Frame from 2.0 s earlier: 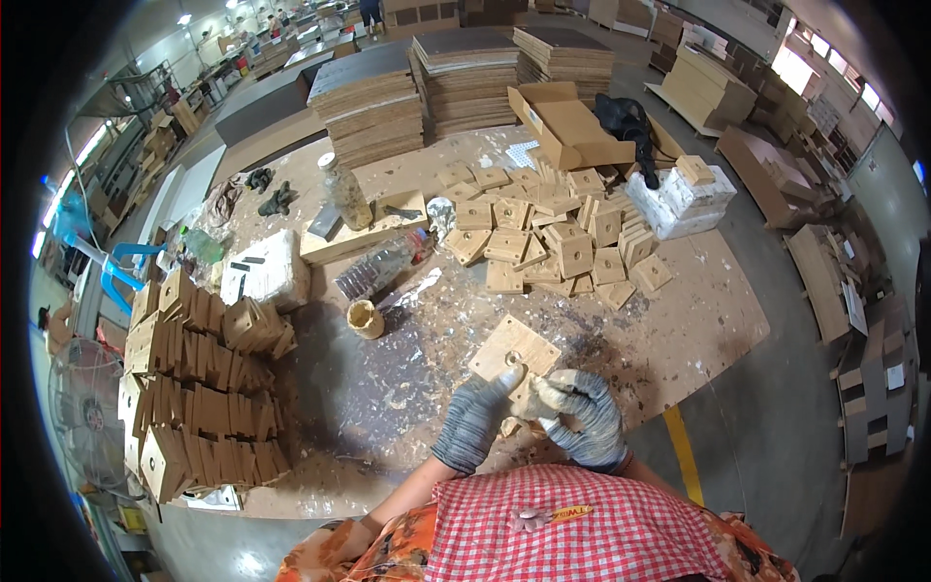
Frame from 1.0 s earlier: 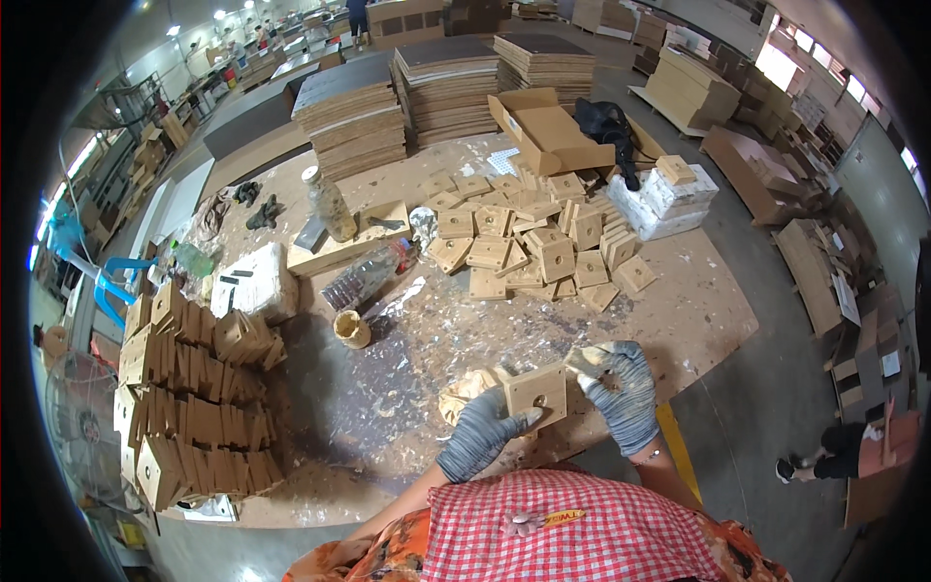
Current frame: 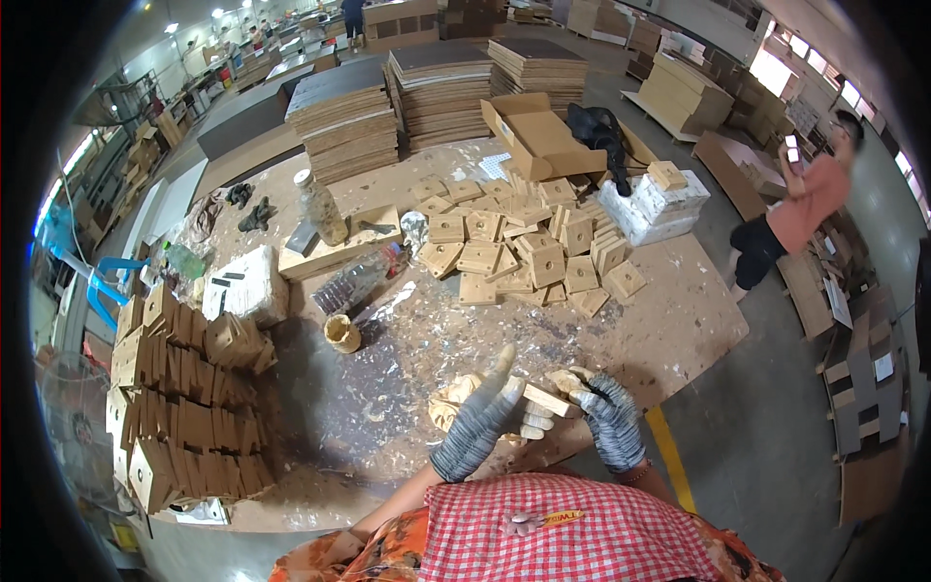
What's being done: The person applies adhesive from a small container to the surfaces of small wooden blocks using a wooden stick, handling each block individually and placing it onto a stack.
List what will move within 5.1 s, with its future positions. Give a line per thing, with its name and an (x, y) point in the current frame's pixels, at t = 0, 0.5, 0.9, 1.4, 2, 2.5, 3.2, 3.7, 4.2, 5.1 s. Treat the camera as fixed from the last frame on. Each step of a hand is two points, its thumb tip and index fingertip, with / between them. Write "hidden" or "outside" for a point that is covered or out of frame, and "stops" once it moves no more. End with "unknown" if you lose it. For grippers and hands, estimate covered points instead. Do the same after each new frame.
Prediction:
square wooden block with holes: (545, 399) (536, 395) (536, 409) (519, 413) (514, 419) (510, 413) (489, 398) (466, 401) (439, 390) (449, 382)
small scraper stick with tan paste: (569, 384) (567, 385) (559, 381) (568, 385) (552, 389) (560, 389) (555, 376) (527, 363) (498, 399) (487, 411)
left hand: (516, 386)/(514, 359) (509, 381)/(529, 371) (527, 406)/(513, 389) (495, 388)/(518, 386) (484, 386)/(508, 385) (480, 376)/(506, 383) (464, 379)/(475, 380) (449, 403)/(452, 391) (421, 390)/(424, 384) (433, 396)/(434, 383)
right hand: (581, 392)/(573, 378) (578, 395)/(570, 381) (577, 399)/(563, 397) (581, 405)/(588, 373) (561, 405)/(565, 381) (572, 411)/(583, 379) (560, 397)/(565, 372) (541, 382)/(541, 352) (512, 409)/(502, 387) (504, 432)/(495, 403)

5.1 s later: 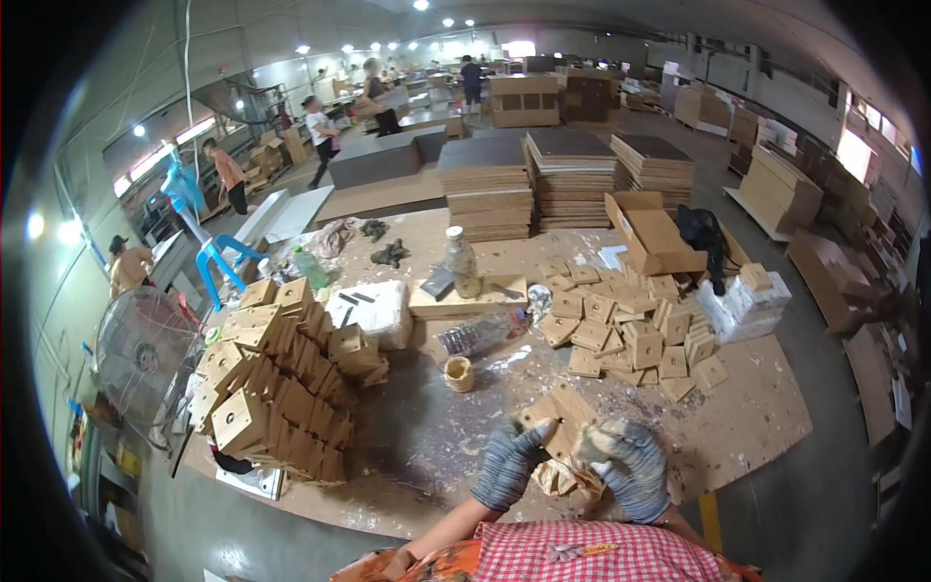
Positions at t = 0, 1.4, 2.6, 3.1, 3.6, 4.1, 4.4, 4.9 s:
square wooden block with holes: (560, 422) (574, 451) (549, 415) (558, 429) (581, 435) (585, 454) (574, 439) (559, 439)
small scraper stick with tan paste: (589, 447) (605, 422) (609, 455) (600, 464) (617, 458) (620, 454) (620, 443) (598, 457)
left hand: (546, 429)/(546, 422) (574, 458)/(570, 433) (537, 422)/(543, 410) (527, 424)/(539, 417) (559, 442)/(564, 434) (579, 462)/(579, 451) (573, 453)/(570, 445) (553, 447)/(554, 437)
right hand: (597, 467)/(597, 440) (610, 440)/(613, 419) (606, 474)/(607, 453) (599, 483)/(600, 459) (624, 470)/(622, 449) (625, 468)/(627, 450) (624, 462)/(631, 440) (598, 476)/(608, 449)

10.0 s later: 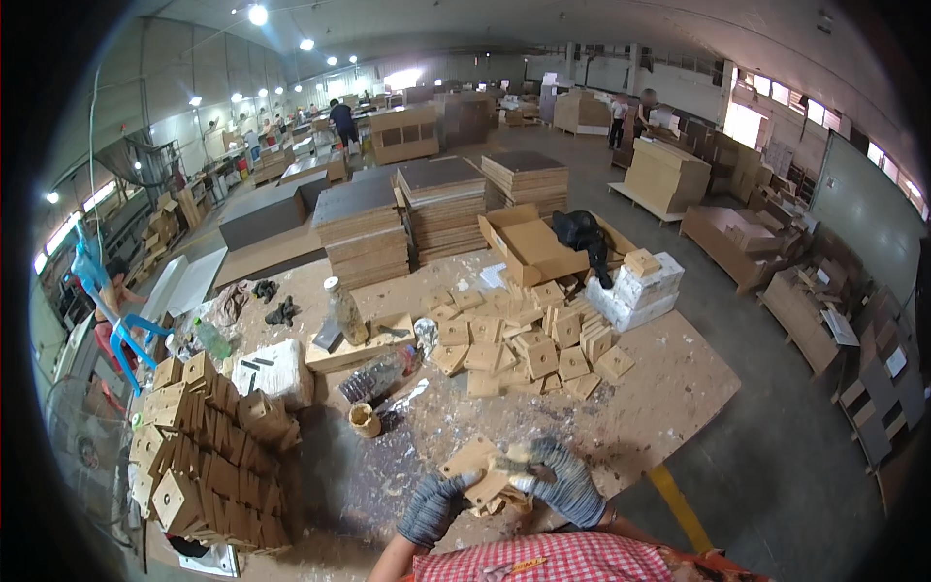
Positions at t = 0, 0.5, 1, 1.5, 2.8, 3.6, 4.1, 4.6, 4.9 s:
square wooden block with holes: (476, 471) (469, 450) (470, 451) (479, 462) (485, 461) (490, 461) (492, 449) (500, 459) (500, 470)
small scraper stick with tan paste: (514, 464) (499, 481) (503, 464) (527, 428) (521, 418) (520, 445) (514, 452) (517, 453) (513, 467)
left hand: (473, 475)/(475, 464) (462, 453)/(471, 459) (465, 456)/(472, 461) (474, 468)/(477, 468) (485, 480)/(480, 475) (459, 461)/(478, 460) (471, 468)/(482, 466) (487, 495)/(489, 482) (483, 511)/(491, 500)
right hand: (518, 479)/(519, 454) (519, 499)/(510, 477) (520, 482)/(509, 456) (531, 446)/(530, 422) (529, 433)/(528, 415) (527, 456)/(520, 441) (529, 457)/(517, 446) (533, 461)/(522, 447) (530, 474)/(518, 459)

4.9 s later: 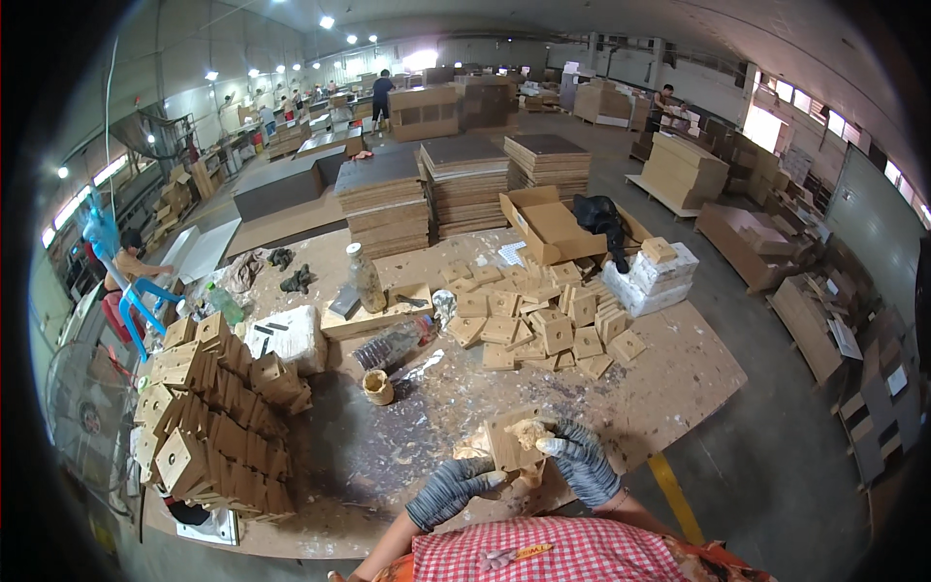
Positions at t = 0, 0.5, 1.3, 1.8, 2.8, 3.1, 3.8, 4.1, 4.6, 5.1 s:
square wooden block with holes: (516, 438) (521, 463) (523, 458) (519, 470) (569, 433) (576, 434) (555, 437) (557, 429) (566, 429) (555, 437)
small scraper stick with tan paste: (531, 434) (537, 456) (536, 451) (531, 455) (594, 421) (601, 400) (599, 408) (596, 446) (596, 400) (605, 396)
left hand: (498, 478)/(505, 469) (499, 500)/(510, 488) (503, 501)/(498, 477) (504, 505)/(495, 492) (573, 445)/(565, 451) (579, 438)/(563, 435) (558, 447)/(553, 442) (564, 439)/(553, 437) (571, 437)/(557, 432) (566, 453)/(554, 453)
right hand: (548, 441)/(536, 426) (552, 467)/(542, 451) (550, 459)/(539, 443) (542, 462)/(529, 450) (606, 427)/(590, 416) (617, 406)/(601, 394) (612, 417)/(598, 405) (612, 448)/(603, 437) (611, 412)/(604, 394) (612, 406)/(610, 388)

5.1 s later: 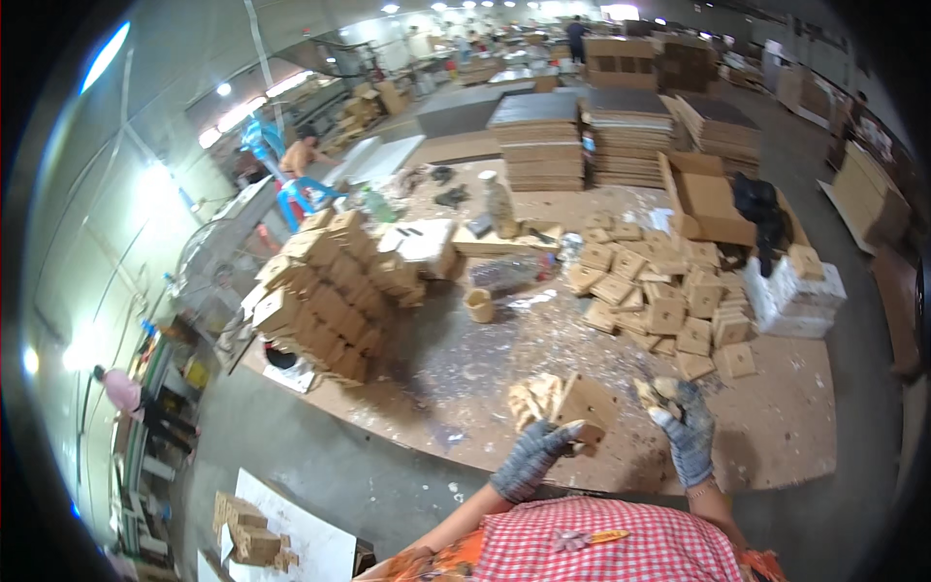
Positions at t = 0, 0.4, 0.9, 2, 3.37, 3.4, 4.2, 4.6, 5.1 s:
square wooden block with holes: (585, 412) (592, 429) (597, 436) (582, 451) (592, 451) (592, 451) (598, 447) (609, 436) (603, 444)
small scraper stick with tan paste: (653, 396) (645, 404) (647, 415) (613, 446) (630, 432) (630, 432) (632, 424) (643, 422) (627, 423)
left hand: (580, 432)/(580, 429) (579, 443)/(579, 444) (573, 448)/(572, 440) (580, 421)/(602, 420) (585, 451)/(591, 433) (585, 452)/(592, 435) (587, 441)/(593, 431) (592, 437)/(600, 430) (595, 439)/(602, 433)
right hand: (655, 411)/(664, 390) (643, 421)/(651, 398) (655, 429)/(650, 408) (624, 464)/(615, 436) (638, 448)/(629, 428) (639, 448)/(630, 428) (645, 436)/(634, 419) (649, 433)/(640, 413) (634, 433)/(637, 405)

